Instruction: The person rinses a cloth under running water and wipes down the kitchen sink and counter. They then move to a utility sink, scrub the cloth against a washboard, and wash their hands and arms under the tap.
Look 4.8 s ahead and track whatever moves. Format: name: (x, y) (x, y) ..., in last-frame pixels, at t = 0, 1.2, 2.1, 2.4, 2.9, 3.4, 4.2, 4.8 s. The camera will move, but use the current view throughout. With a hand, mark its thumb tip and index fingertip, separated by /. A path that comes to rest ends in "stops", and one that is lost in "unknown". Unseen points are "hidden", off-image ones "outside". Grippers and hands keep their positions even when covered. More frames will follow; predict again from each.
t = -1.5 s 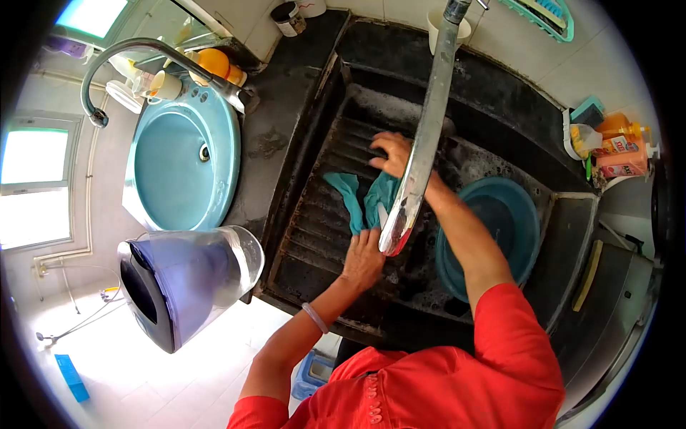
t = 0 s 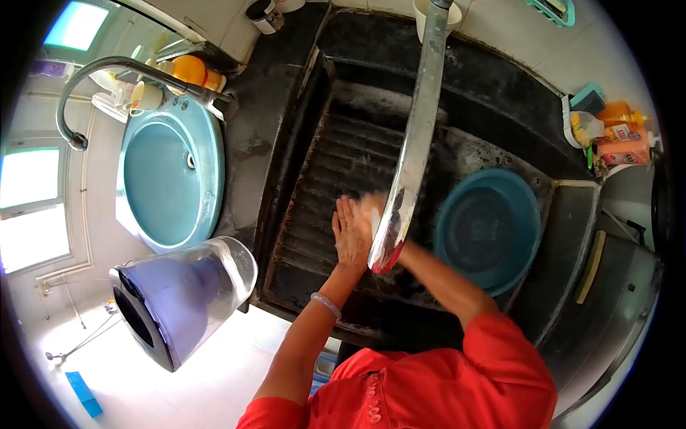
teal cloth: hidden (361, 214) (362, 224) (359, 242) (363, 259) (362, 205) (359, 221) (362, 244)
left hand: (371, 223)/(357, 202) (366, 230)/(368, 233) (363, 246)/(347, 215) (365, 249)/(350, 216) (361, 241)/(350, 212) (351, 240)/(351, 216) (367, 242)/(351, 212) (358, 262)/(335, 249)
right hand: (358, 198)/(357, 192) (378, 197)/(377, 195) (354, 197)/(366, 191) (348, 245)/(357, 235) (357, 189)/(365, 189) (358, 168)/(361, 162) (345, 186)/(355, 179) (393, 231)/(399, 215)

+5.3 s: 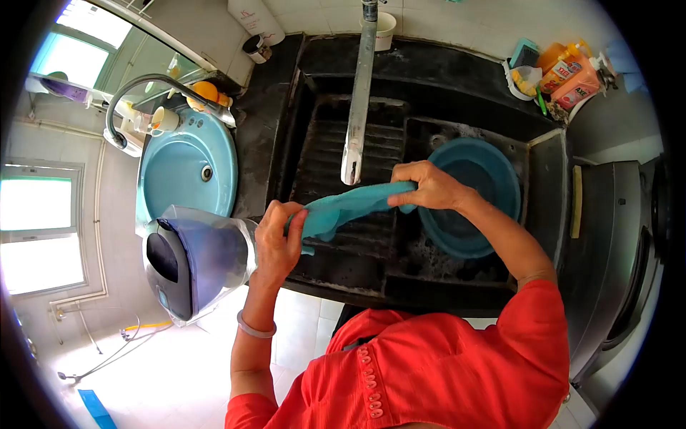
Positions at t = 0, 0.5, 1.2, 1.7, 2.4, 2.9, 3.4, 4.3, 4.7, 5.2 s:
teal cloth: (345, 206) (363, 182) (348, 192) (357, 199) (353, 195) (354, 193) (356, 186) (338, 201) (343, 188) (349, 172)
left hand: (303, 210)/(299, 208) (332, 174)/(334, 180) (350, 214)/(346, 208) (363, 201)/(341, 180) (361, 199)/(341, 177) (361, 208)/(339, 186) (361, 202)/(342, 182) (355, 204)/(334, 182) (352, 198)/(333, 181) (347, 196)/(343, 176)
right hand: (392, 209)/(397, 196) (384, 159)/(401, 150) (339, 168)/(341, 156) (349, 177)/(355, 169) (347, 195)/(352, 191) (342, 162)/(351, 162) (342, 154)/(354, 155) (339, 205)/(346, 198) (340, 180)/(347, 177) (343, 148)/(350, 149)

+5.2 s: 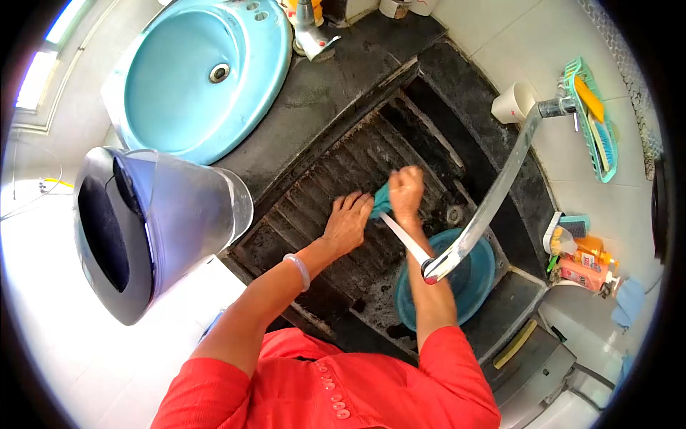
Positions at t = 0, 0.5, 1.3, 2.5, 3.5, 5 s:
teal cloth: (382, 201) (373, 224) (371, 235) (376, 201) (358, 230) (357, 216)
left hand: (362, 221)/(373, 200) (371, 232)/(363, 196) (368, 240)/(361, 203) (351, 256)/(370, 237) (364, 249)/(355, 207) (370, 225)/(359, 216)
right hand: (394, 172)/(400, 181) (370, 230)/(376, 225) (358, 237)/(364, 237) (406, 184)/(416, 178) (359, 214)/(372, 215) (356, 210)/(369, 200)

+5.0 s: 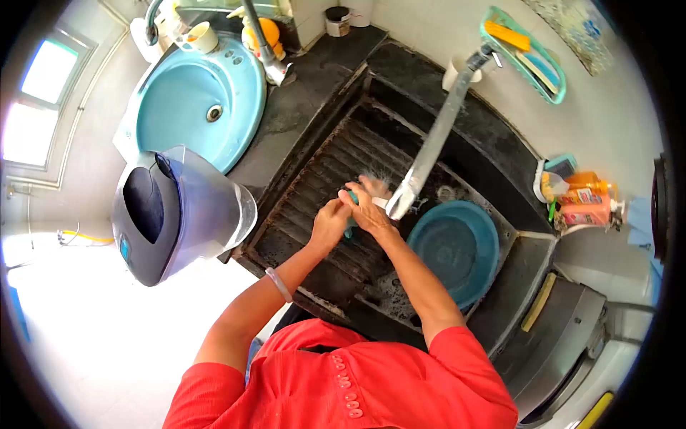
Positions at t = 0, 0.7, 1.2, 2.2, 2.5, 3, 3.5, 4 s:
left hand: (351, 201)/(344, 200) (372, 192)/(394, 204) (404, 228)/(386, 224) (399, 192)/(395, 181) (391, 198)/(392, 177) (402, 167)/(394, 160) (399, 220)/(408, 211) (398, 212)/(410, 196)
right hand: (340, 195)/(352, 187) (385, 146)/(375, 147) (344, 160)/(344, 150) (378, 215)/(367, 205) (349, 182)/(363, 165) (355, 222)/(350, 206) (346, 243)/(340, 229) (368, 237)/(375, 202)

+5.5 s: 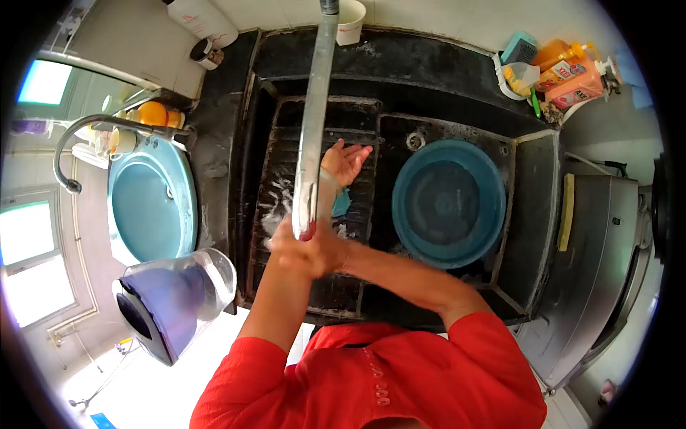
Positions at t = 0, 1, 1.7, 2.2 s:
left hand: (337, 141)/(355, 148) (377, 160)/(371, 152) (371, 183)/(371, 159) (364, 177)/(353, 155)
right hand: (287, 243)/(287, 234) (289, 284)/(263, 261) (329, 227)/(315, 207) (315, 225)/(298, 216)

